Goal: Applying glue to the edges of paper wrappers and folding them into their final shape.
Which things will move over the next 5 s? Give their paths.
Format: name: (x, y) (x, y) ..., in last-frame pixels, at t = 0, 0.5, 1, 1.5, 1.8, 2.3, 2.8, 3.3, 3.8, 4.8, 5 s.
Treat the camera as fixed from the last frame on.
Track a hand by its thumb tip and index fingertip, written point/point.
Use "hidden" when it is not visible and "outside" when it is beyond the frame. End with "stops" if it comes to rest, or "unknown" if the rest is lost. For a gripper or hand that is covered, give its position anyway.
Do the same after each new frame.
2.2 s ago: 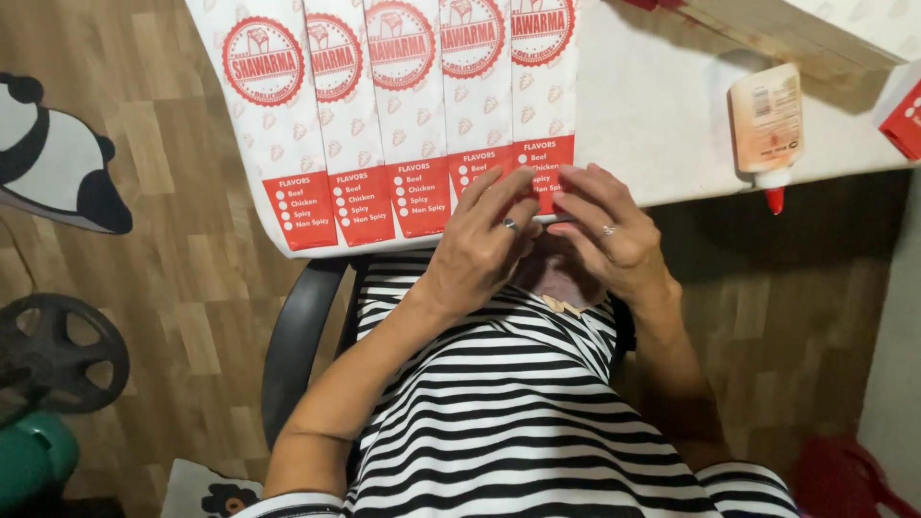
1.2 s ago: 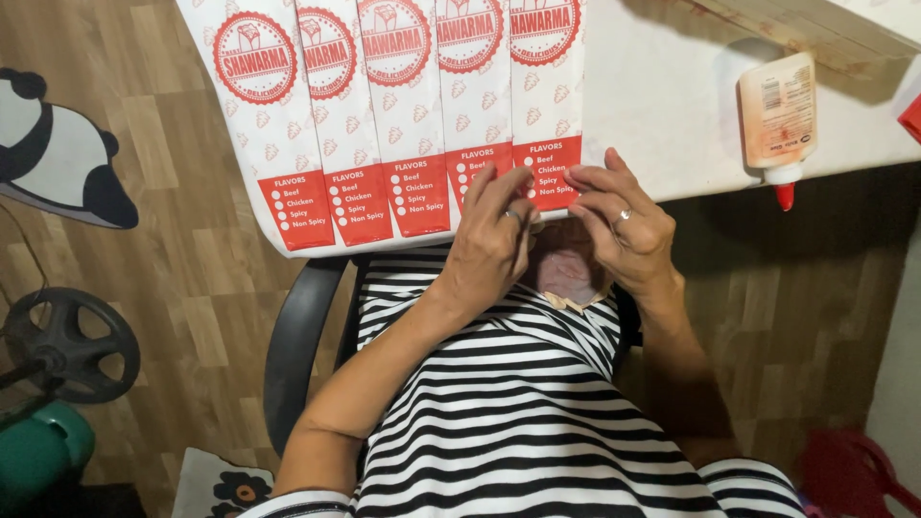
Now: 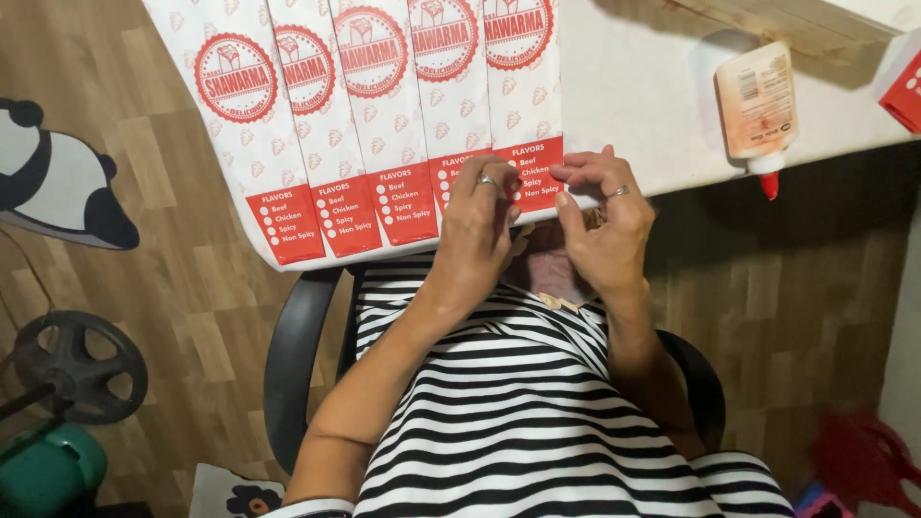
left hand: (522, 205)/(518, 183) (538, 198)/(517, 178) (482, 239)/(487, 207) (461, 233)/(459, 217) (459, 234)/(454, 226) (456, 218)/(449, 226) (441, 219)/(443, 218) (447, 214)/(444, 201) (434, 235)/(432, 219) (392, 247)/(391, 242) (392, 236)/(388, 241)
right hand: (547, 187)/(568, 185) (550, 186)/(566, 186) (553, 198)/(550, 190) (481, 228)/(480, 211) (485, 228)/(487, 220) (479, 211)/(495, 216) (481, 205)/(493, 199) (472, 208)/(491, 196) (479, 208)/(480, 201) (420, 239)/(424, 235) (420, 229)/(430, 237)

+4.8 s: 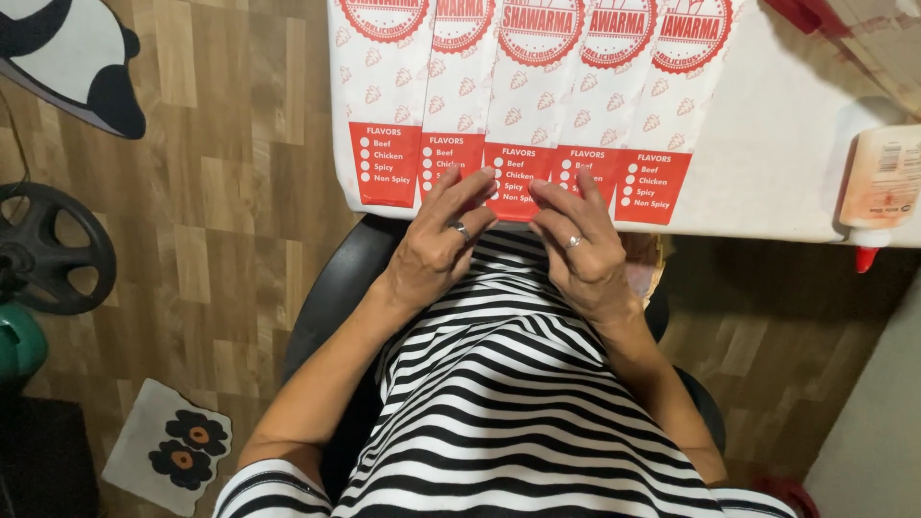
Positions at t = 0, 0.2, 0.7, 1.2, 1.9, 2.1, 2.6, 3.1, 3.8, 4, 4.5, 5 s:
left hand: (496, 220)/(494, 215) (498, 209)/(488, 213) (490, 206)/(483, 203) (496, 202)/(490, 184) (431, 221)/(433, 203) (421, 216)/(422, 196) (418, 217)/(416, 210) (423, 202)/(412, 208) (435, 196)/(411, 176) (417, 197)/(408, 180) (391, 221)/(394, 204) (360, 212)/(348, 186)
right hand: (529, 220)/(533, 217) (532, 210)/(539, 220) (524, 201)/(539, 196) (532, 202)/(541, 197) (482, 212)/(480, 191) (446, 217)/(445, 192) (454, 218)/(455, 213) (448, 201)/(463, 206) (453, 199)/(459, 196) (443, 198)/(455, 192) (453, 200)/(446, 191) (381, 215)/(379, 201)

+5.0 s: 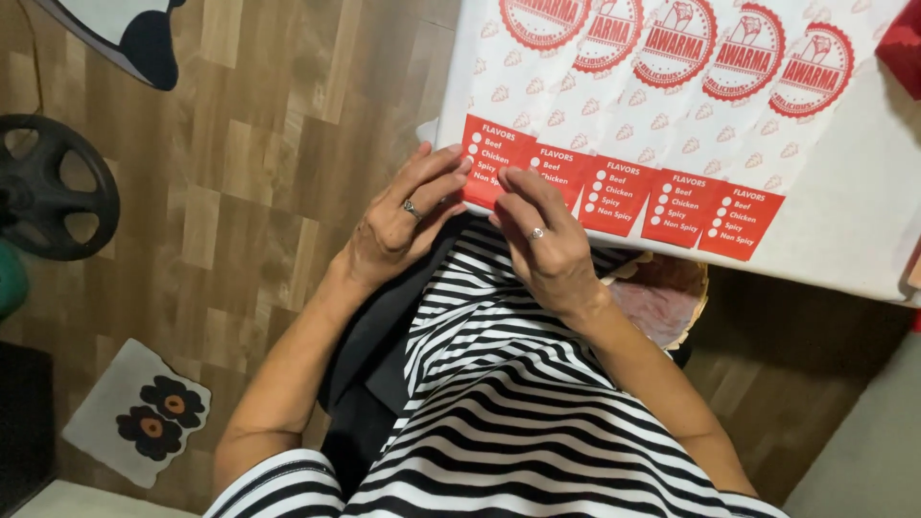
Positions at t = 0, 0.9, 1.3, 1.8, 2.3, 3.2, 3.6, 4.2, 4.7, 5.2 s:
red and white shawarma wrapper: (518, 94) (518, 96) (515, 95) (516, 96) (517, 93) (510, 92) (509, 89) (517, 51) stops
left hand: (471, 204)/(471, 177) (464, 199)/(464, 196) (463, 188)/(457, 189) (470, 180)/(451, 177) (492, 190)/(453, 164) (467, 175)/(428, 154) (452, 170)/(453, 163) (679, 332)/(710, 311) (631, 308)/(622, 298) (634, 294)/(625, 285)
right hand: (492, 210)/(497, 196) (498, 211)/(501, 210) (500, 201)/(506, 206) (485, 185)/(506, 180) (502, 189)/(510, 182) (501, 187)/(510, 177) (503, 190)/(512, 178) (685, 306)/(699, 287) (657, 306)/(669, 301) (652, 310)/(663, 312)

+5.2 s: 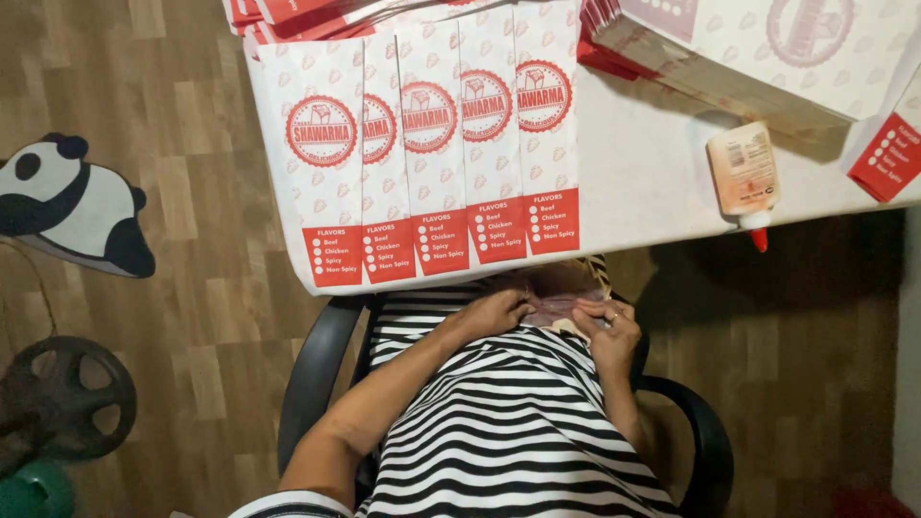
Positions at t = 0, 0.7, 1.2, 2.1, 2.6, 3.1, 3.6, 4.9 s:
red and white shawarma wrapper: (327, 163) (327, 163) (327, 163) (327, 163) (327, 163) (327, 163) (327, 163) (426, 184)
left hand: (538, 306)/(536, 300) (548, 317)/(531, 300) (543, 309)/(541, 302) (550, 310)/(545, 312) (553, 314)/(555, 302) (546, 321)/(545, 312) (563, 327)/(558, 318) (426, 194)/(360, 161)
right hand: (570, 312)/(581, 310) (569, 315)/(575, 300) (554, 320)/(571, 319) (572, 312)/(580, 316) (567, 314)/(585, 318) (574, 327)/(597, 336) (589, 258)/(600, 274) (441, 200)/(443, 152)

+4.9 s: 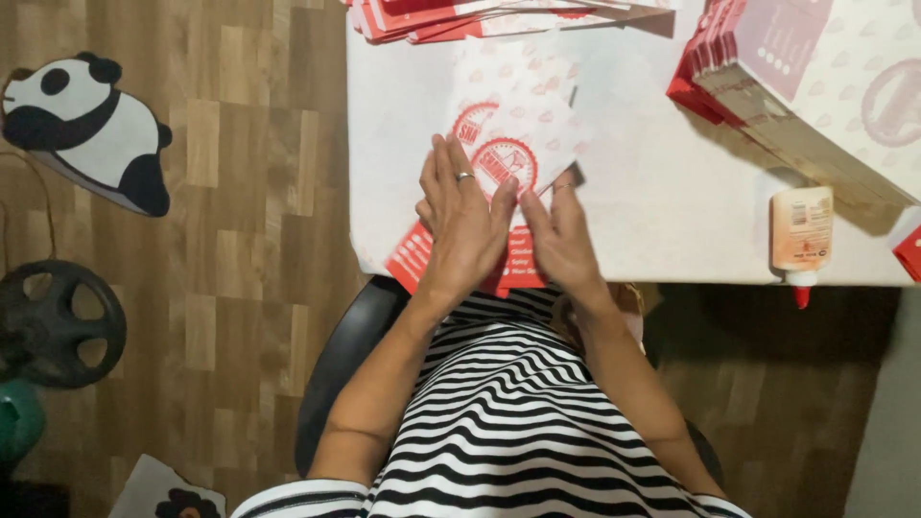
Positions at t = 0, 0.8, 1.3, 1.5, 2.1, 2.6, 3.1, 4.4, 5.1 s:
red and white shawarma wrapper: (497, 176) (527, 142) (522, 134) (502, 133) (582, 176) (582, 202) (588, 202) (821, 434) (720, 368)
left hand: (512, 185)/(451, 141) (546, 167)/(519, 127) (493, 134)/(510, 116) (490, 124)/(504, 99) (486, 165)/(440, 115) (510, 197)/(491, 149) (514, 196)/(498, 159) (733, 413)/(710, 410) (625, 262)/(647, 272)
right hand: (524, 194)/(536, 148) (580, 217)/(583, 202) (564, 253)/(619, 191) (565, 266)/(669, 200) (652, 213)/(700, 185) (697, 226)/(713, 207) (679, 220)/(692, 204) (744, 399)/(779, 404) (787, 393)/(783, 381)

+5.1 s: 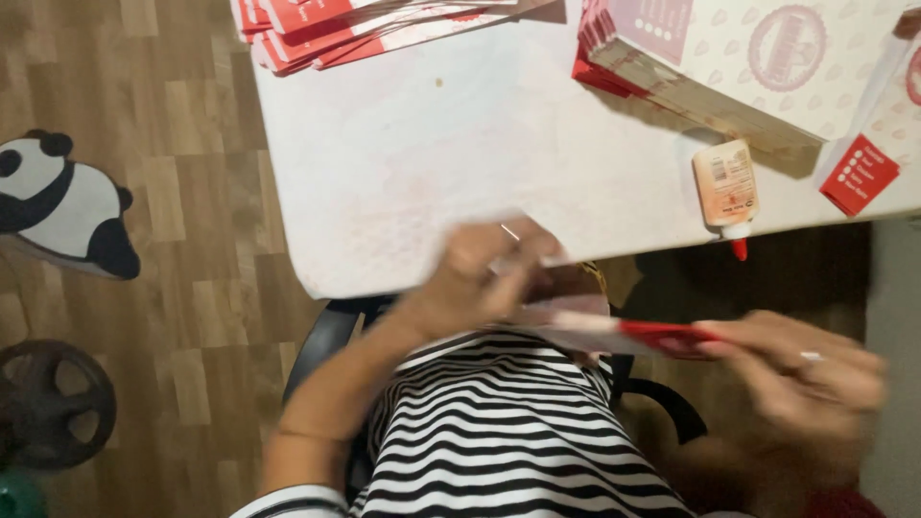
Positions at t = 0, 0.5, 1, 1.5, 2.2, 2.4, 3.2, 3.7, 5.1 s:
red and white shawarma wrapper: (604, 331) (787, 194) (908, 103) (791, 168) (791, 168) (791, 168) (791, 168) (791, 168) hidden
red and white shawarma wrapper: hidden hidden hidden (457, 81) (537, 137) (540, 139) (540, 145) stops
red and white shawarma wrapper: hidden hidden hidden hidden (481, 119) (481, 119) (481, 119) (481, 119) (478, 153)
bunch of shawarma wrappers: hidden hidden hidden (390, 77) (417, 108) stops

